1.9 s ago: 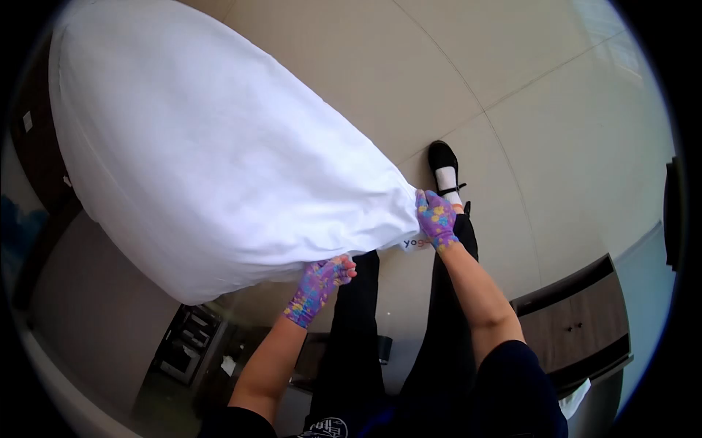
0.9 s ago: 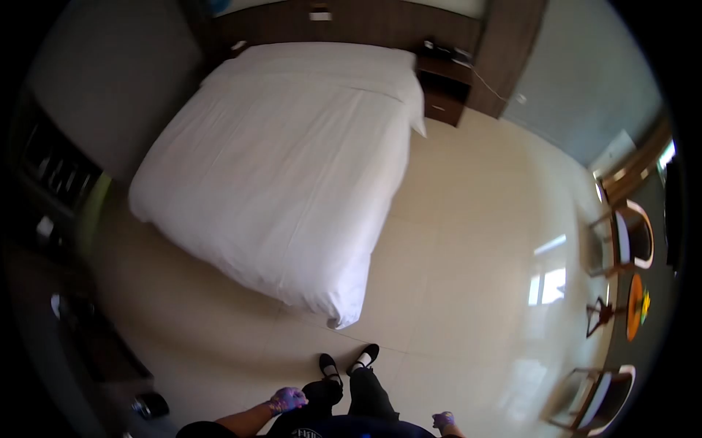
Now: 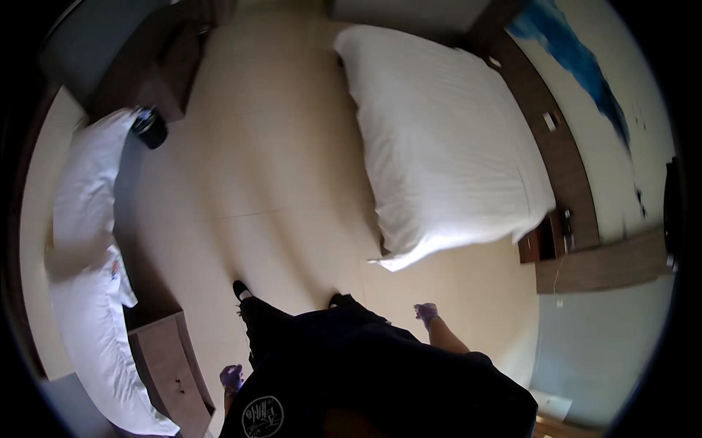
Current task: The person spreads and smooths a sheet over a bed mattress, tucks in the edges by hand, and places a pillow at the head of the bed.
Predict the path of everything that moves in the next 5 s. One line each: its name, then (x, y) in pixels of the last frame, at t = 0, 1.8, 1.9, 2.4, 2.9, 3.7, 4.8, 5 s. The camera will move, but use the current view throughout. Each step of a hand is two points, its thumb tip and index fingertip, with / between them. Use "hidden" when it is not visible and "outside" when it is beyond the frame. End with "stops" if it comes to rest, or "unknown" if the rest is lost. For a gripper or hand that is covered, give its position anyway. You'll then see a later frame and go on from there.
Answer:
white pillow: (101, 339) (51, 243) (87, 265) (498, 183) (554, 238) (561, 195) (535, 166) (539, 163)
right hand: (417, 307)/(418, 311) (378, 376)/(377, 379) (398, 382)/(395, 384) (465, 392)/(464, 392) (482, 366)/(479, 367) (573, 238)/(568, 236) (548, 193)/(544, 195) (552, 182)/(551, 181)

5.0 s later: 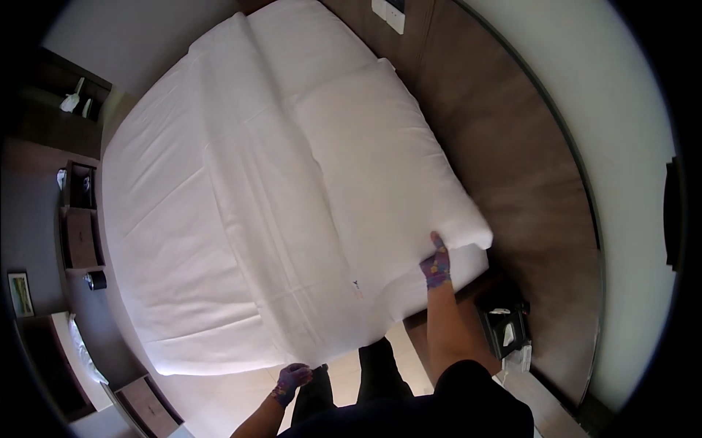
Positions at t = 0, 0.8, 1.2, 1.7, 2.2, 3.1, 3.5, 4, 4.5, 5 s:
white duvet: (203, 219) (203, 219) (203, 219) (203, 219) (203, 219) (203, 219) (155, 339) (167, 220) stops
left hand: (305, 368)/(307, 369) (279, 395)/(280, 389) outside outside outside outside outside (177, 437)/(176, 437) (155, 420)/(156, 421) (113, 395)/(118, 397)
right hand: (433, 234)/(431, 229) (419, 310)/(419, 315) (379, 396)/(385, 392) (317, 398)/(327, 397) (191, 409)/(191, 405) (160, 396)/(163, 397) (186, 367)/(193, 370) (202, 401)/(206, 402) (171, 408)/(173, 411) (122, 360)/(123, 360)

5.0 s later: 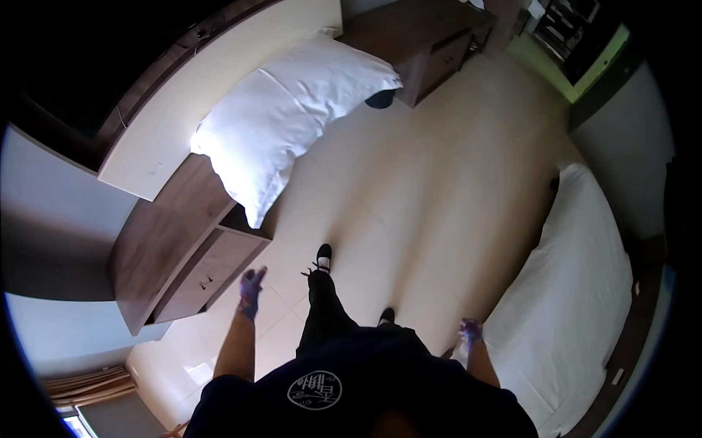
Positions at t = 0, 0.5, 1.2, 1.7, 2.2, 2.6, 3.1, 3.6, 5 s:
white pillow: (280, 115) (279, 92) outside (538, 10) (569, 38) (583, 64) (614, 100) (611, 105) (562, 188)
left hand: (264, 271)/(255, 272) (237, 157)/(245, 163) outside outside (573, 16)/(571, 14) (591, 44)/(590, 44) (616, 79)/(616, 82) (608, 76)/(608, 80) (577, 113)/(577, 116)
right hand: (457, 320)/(459, 323) (437, 317)/(437, 321) (513, 166)/(511, 169) (539, 228)/(537, 229) (563, 132)/(555, 135) (574, 108)/(571, 108) (609, 125)/(606, 122) (611, 128)/(611, 127) (581, 126)/(579, 130)

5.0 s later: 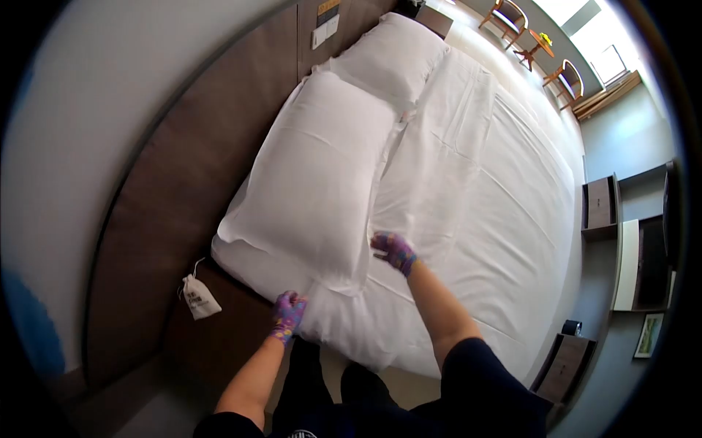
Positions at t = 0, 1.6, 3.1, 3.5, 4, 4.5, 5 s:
white duvet: (483, 230) (412, 291) (460, 242) stops
left hand: (305, 302)/(298, 298) (298, 341)/(291, 332) outside outside outside (238, 431)/(234, 428) outside/(315, 437)
right hand: (385, 237)/(379, 236) (376, 368)/(381, 365) outside outside outside outside outside

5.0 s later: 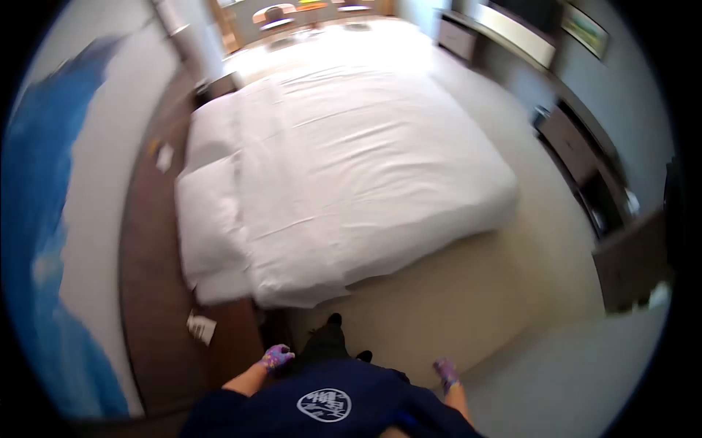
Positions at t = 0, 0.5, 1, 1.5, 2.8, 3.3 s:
left hand: (300, 348)/(295, 343) (417, 240)/(408, 236) (554, 196)/(550, 194) (542, 188)/(540, 188) (638, 197)/(633, 195) (632, 204)/(630, 206)
right hand: (440, 362)/(438, 365) (494, 349)/(491, 352) (542, 325)/(537, 328) (603, 262)/(602, 267) (624, 241)/(623, 239) (617, 240)/(614, 240)

